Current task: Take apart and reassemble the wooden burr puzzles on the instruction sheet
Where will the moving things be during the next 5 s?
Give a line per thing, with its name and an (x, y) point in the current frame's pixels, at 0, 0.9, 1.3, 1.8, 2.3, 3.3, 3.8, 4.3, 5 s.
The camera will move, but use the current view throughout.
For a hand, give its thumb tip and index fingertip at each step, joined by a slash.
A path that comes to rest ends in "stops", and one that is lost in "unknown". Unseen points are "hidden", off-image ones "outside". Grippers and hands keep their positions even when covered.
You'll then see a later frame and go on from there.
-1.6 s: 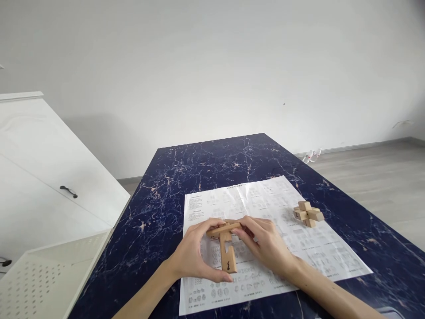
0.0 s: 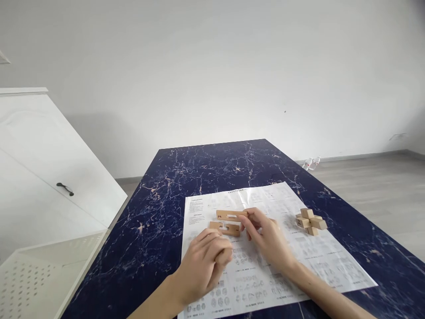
flat orange wooden piece with side notch: hidden (231, 253) (229, 257) (228, 255) (192, 219) (193, 216) (182, 223) stops
flat orange wooden piece with central slot: (230, 215) (226, 225) (230, 230) (228, 231) (193, 205) (190, 201) (184, 207) stops
flat orange wooden piece with T-slot: (224, 229) (232, 238) (231, 243) (230, 244) (192, 212) (191, 208) (184, 214) stops
pale wooden burr puzzle body: (311, 222) (311, 222) (311, 222) (311, 222) (311, 222) (311, 222) (311, 222) (308, 222) (219, 229)
left hand: (230, 256)/(234, 256) (236, 255)/(229, 252) (242, 266)/(236, 239) (241, 265)/(239, 239) (201, 217)/(197, 202) (189, 207)/(190, 202) (196, 226)/(198, 237) (205, 238)/(209, 249) (210, 230)/(215, 220)
right hand: (242, 216)/(244, 224) (241, 226)/(233, 226) (240, 227)/(232, 230) (241, 226)/(235, 226) (240, 229)/(234, 228) (243, 226)/(237, 225) (274, 206)/(271, 195) (299, 223)/(305, 206) (224, 241)/(218, 215)

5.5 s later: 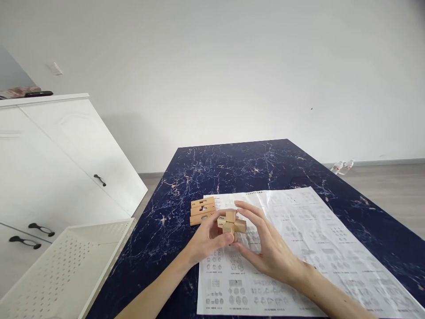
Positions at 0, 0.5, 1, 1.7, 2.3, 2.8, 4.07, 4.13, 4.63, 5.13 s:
pale wooden burr puzzle body: (231, 225) (235, 223) (234, 224) (235, 226) (237, 229) (240, 235) (244, 243) (243, 242) (242, 239) (242, 238)
left hand: (234, 238)/(239, 216) (246, 248)/(238, 210) (244, 241)/(236, 212) (247, 239)/(235, 215) (250, 248)/(242, 219) (248, 254)/(250, 228) (262, 274)/(247, 222) (261, 272)/(247, 220) (262, 275)/(246, 220) (262, 268)/(245, 218)
right hand: (238, 239)/(237, 211) (249, 228)/(242, 221) (244, 228)/(245, 240) (243, 235)/(240, 242) (240, 239)/(232, 246) (244, 249)/(245, 266) (243, 251)/(247, 268) (242, 249)/(244, 265) (245, 240)/(247, 254) (247, 241)/(249, 255)

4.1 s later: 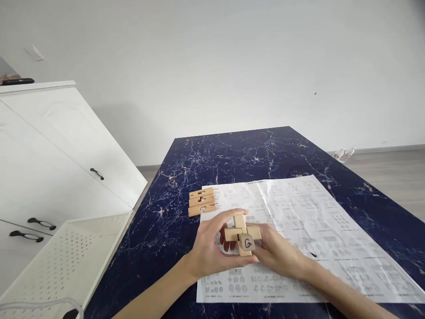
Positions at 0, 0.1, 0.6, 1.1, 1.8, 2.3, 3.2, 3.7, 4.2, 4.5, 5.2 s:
pale wooden burr puzzle body: (242, 235) (242, 234) (241, 231) (241, 230) (233, 219) (234, 221) (237, 222) (235, 216) stops
left hand: (261, 266)/(246, 214) (261, 264)/(246, 212) (262, 266)/(245, 212) (262, 260)/(244, 209) (245, 223)/(240, 212) (228, 208)/(242, 210) (230, 209)/(244, 206) (235, 210)/(240, 222) (239, 212)/(237, 226) (241, 213)/(241, 225) (239, 216)/(247, 218)
right hand: (241, 243)/(246, 260) (241, 240)/(243, 257) (244, 231)/(246, 245) (246, 232)/(248, 246) (242, 228)/(244, 238) (240, 233)/(247, 242) (241, 233)/(251, 244) (239, 229)/(245, 233) (241, 227)/(247, 236) (241, 227)/(246, 236) (239, 227)/(244, 214)

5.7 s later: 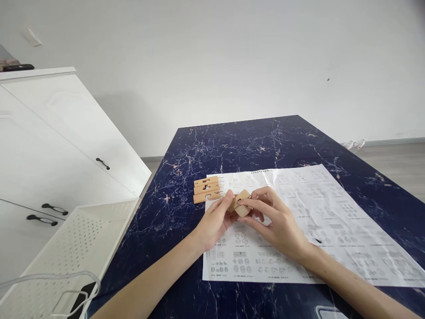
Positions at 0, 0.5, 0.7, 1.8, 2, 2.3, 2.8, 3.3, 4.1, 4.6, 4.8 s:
pale wooden burr puzzle body: (239, 200) (234, 198) (227, 197) (235, 194) (236, 196) (240, 198) (243, 192) (245, 194) (247, 197) stops
pale notched wooden block: (242, 210) (243, 213) (245, 211) (254, 230) stops
left hand: (233, 189)/(248, 202) (228, 186)/(242, 199) (222, 182)/(236, 195) (245, 201)/(241, 189) (247, 203)/(243, 189) (253, 209)/(250, 197) (250, 206)/(251, 204) (252, 207)/(249, 209) (251, 210)/(245, 214) (251, 208)/(247, 213) (253, 209)/(246, 218)
right hand: (244, 215)/(240, 207) (245, 218)/(239, 209) (244, 218)/(240, 213) (246, 206)/(245, 208) (252, 198)/(248, 201) (252, 197)/(253, 214) (255, 194)/(264, 215) (251, 199)/(269, 220) (250, 208)/(269, 228) (253, 204)/(266, 223) (253, 204)/(269, 223)

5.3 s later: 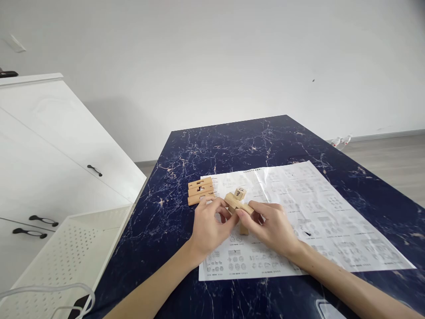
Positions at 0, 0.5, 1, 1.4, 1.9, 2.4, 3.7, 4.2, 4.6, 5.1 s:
pale wooden burr puzzle body: (238, 198) (240, 204) (239, 204) (239, 203) (240, 201) (243, 199) (253, 187) (252, 192) (245, 205) (241, 216)
pale notched wooden block: hidden hidden hidden hidden (230, 203) (233, 202) (229, 209) (234, 217) (236, 221) (236, 223)
left hand: (238, 210)/(230, 217) (232, 209)/(229, 215) (230, 208)/(230, 213) (232, 208)/(231, 214) (233, 207)/(230, 205) (234, 201)/(240, 201) (232, 213)/(232, 207) (236, 227)/(241, 210) (246, 235)/(249, 211) (257, 239)/(250, 211)
right hand: (240, 211)/(260, 226) (233, 218)/(255, 233) (232, 215)/(256, 234) (233, 214)/(259, 231) (233, 210)/(256, 231) (237, 209)/(259, 237) (249, 191)/(242, 194) (256, 200)/(247, 188) (249, 201)/(247, 204) (244, 203)/(243, 208)

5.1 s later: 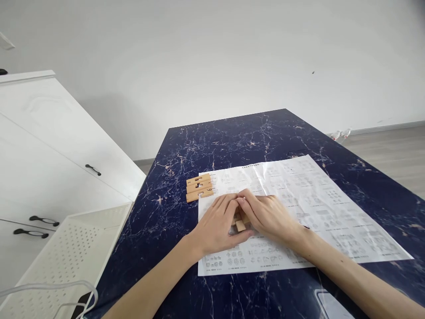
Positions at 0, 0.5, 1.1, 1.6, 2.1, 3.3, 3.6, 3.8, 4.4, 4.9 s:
flat orange wooden piece with side notch: (199, 195) (199, 195) (199, 195) (188, 198) (193, 195) stops
pale wooden burr puzzle body: (239, 211) (238, 207) hidden hidden (201, 201) stops
pale notched wooden block: (240, 225) (233, 220) (208, 218) (191, 216) (197, 215) stops
pale notched wooden block: (234, 219) (237, 214) (212, 211) (192, 208) (200, 208) stops
left hand: (256, 234)/(248, 206) (245, 220)/(241, 207) (223, 202)/(226, 201) (213, 205)/(226, 195) (238, 218)/(246, 212) (238, 219)/(245, 216) stops
right hand: (242, 199)/(241, 203) (243, 197)/(242, 200) (241, 198)/(241, 201) (242, 199)/(242, 202) (246, 210)/(247, 215) stops

